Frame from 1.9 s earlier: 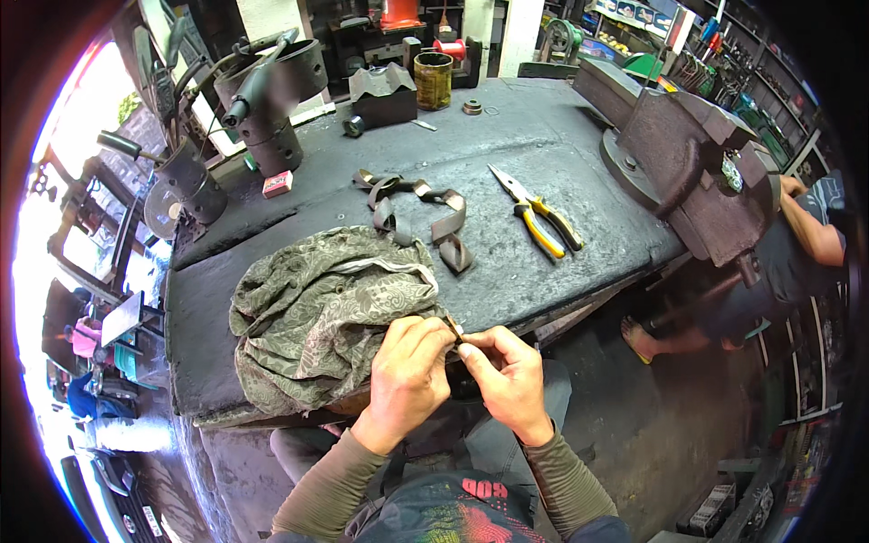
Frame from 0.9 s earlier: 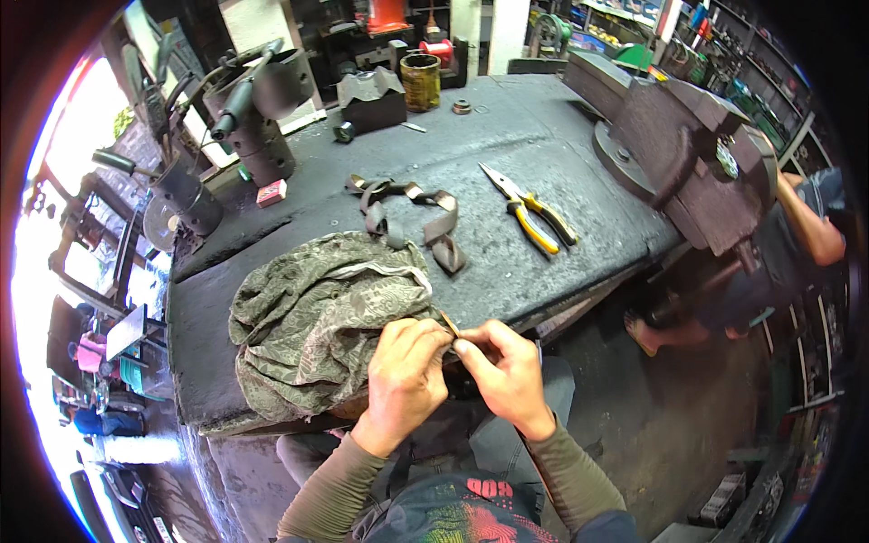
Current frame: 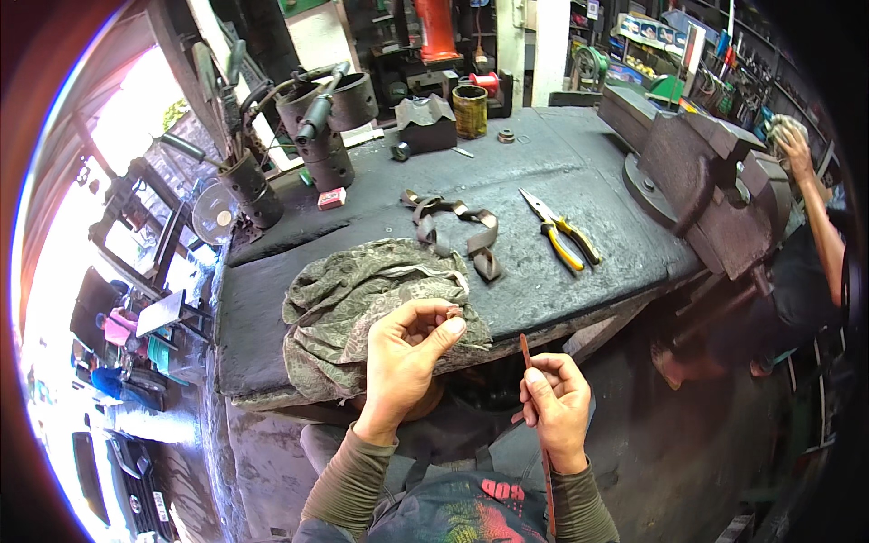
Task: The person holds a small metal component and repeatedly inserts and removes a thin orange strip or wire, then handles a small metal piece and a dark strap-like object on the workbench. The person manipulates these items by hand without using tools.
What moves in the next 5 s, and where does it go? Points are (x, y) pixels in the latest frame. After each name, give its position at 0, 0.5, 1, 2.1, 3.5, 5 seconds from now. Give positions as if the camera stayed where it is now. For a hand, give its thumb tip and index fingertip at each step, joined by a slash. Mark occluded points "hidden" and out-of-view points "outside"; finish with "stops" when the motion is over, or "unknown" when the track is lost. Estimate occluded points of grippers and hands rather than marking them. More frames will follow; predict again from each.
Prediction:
orange hacksaw blade: (527, 356) (486, 328) (496, 329) (501, 334) (485, 342) (482, 331)
small silver metal piece: (454, 314) (465, 338) (481, 348) (481, 328) stops
left hand: (457, 326)/(455, 309) (452, 334)/(458, 321) (475, 356)/(474, 338) (474, 335)/(471, 316) (471, 340)/(470, 329) (472, 340)/(470, 329)
right hand: (527, 371)/(527, 359) (480, 356)/(475, 339) (490, 351)/(485, 345) (497, 348)/(500, 338) (490, 349)/(490, 356) (491, 345)/(489, 353)

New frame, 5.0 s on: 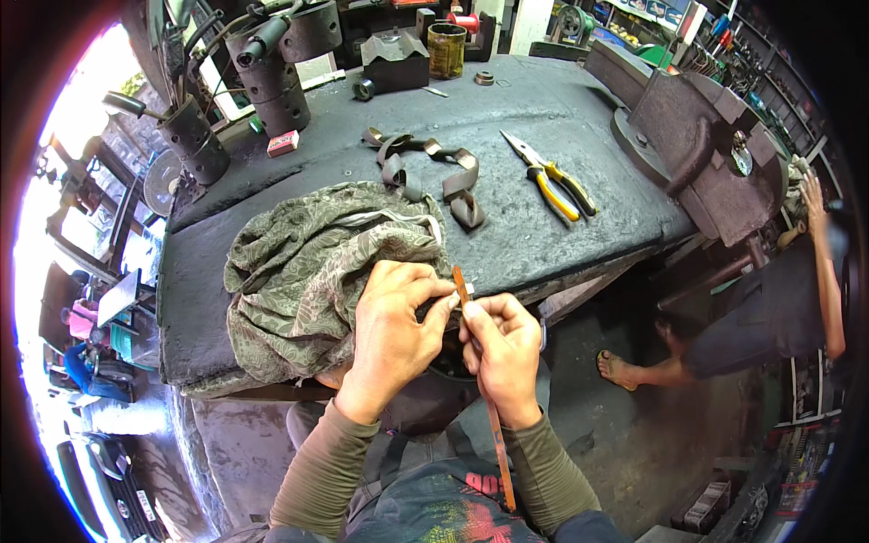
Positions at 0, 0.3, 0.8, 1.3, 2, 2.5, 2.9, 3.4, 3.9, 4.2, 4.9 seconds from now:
orange hacksaw blade: (462, 289) (463, 290) (465, 291) (470, 288) (470, 306) (456, 286) (460, 302) (462, 304) (463, 305) (462, 301) (459, 296)
right hand: (473, 306)/(471, 316) (472, 303)/(470, 313) (475, 306)/(474, 317) (480, 304)/(480, 315) (471, 317)/(475, 317) (462, 314)/(463, 314) (459, 317)/(463, 314) (460, 320)/(465, 319) (463, 319)/(468, 317) stops

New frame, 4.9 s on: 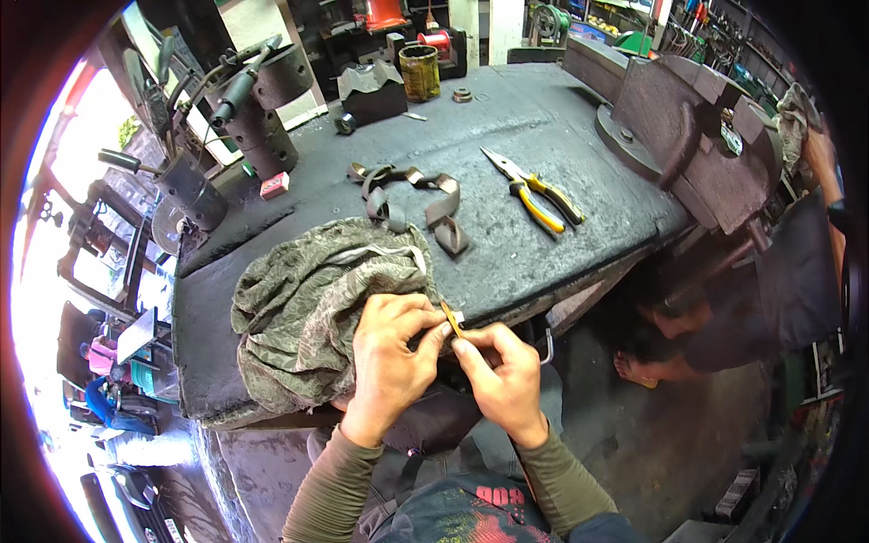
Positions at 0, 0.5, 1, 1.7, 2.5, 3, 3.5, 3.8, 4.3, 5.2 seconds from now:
right hand: (455, 337)/(460, 336) (456, 338)/(461, 337) (456, 337)/(461, 335) (461, 336)/(463, 336) (470, 331)/(470, 333) (468, 334)/(469, 336) (475, 331)/(473, 337) (474, 331)/(473, 336) (475, 331)/(473, 337) (467, 325)/(466, 331)

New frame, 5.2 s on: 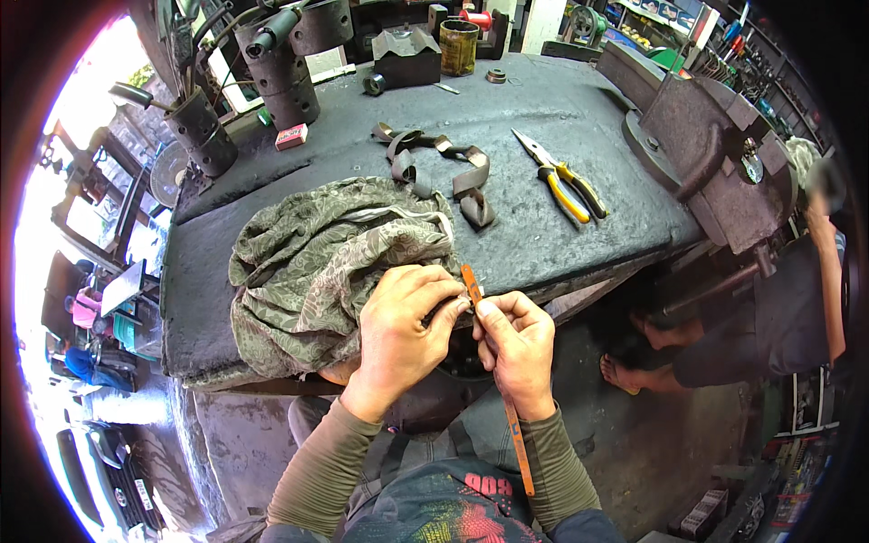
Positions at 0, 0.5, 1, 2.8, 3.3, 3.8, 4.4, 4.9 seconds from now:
orange hacksaw blade: (472, 288) (479, 293) (478, 297) (472, 309) (463, 285) stops

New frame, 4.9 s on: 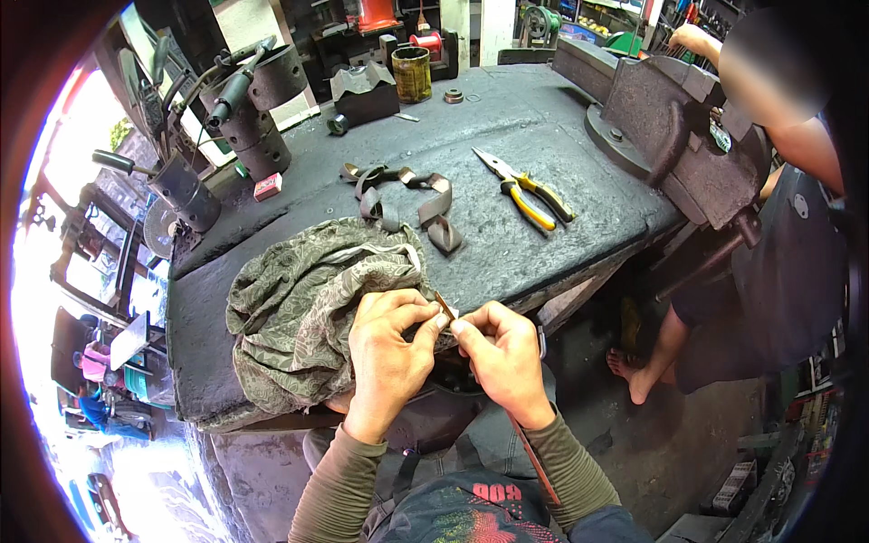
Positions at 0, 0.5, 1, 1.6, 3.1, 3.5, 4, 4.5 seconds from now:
orange hacksaw blade: (445, 308) (446, 318) (459, 317) (463, 315) (440, 314) (445, 322) stops
right hand: (457, 327)/(462, 339) (441, 323)/(444, 333) (458, 326)/(463, 339) (470, 328)/(475, 340) (446, 328)/(450, 333) stops

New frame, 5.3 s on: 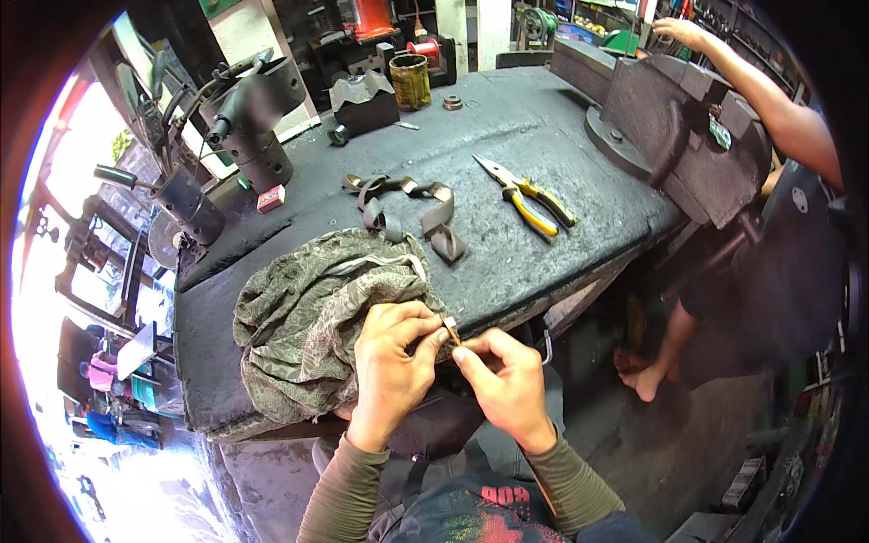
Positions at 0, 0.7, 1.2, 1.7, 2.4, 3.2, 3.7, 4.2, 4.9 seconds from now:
orange hacksaw blade: (454, 338) (444, 313) (444, 315) (448, 317) (454, 329) (450, 319) (450, 321) (447, 316) (455, 331)

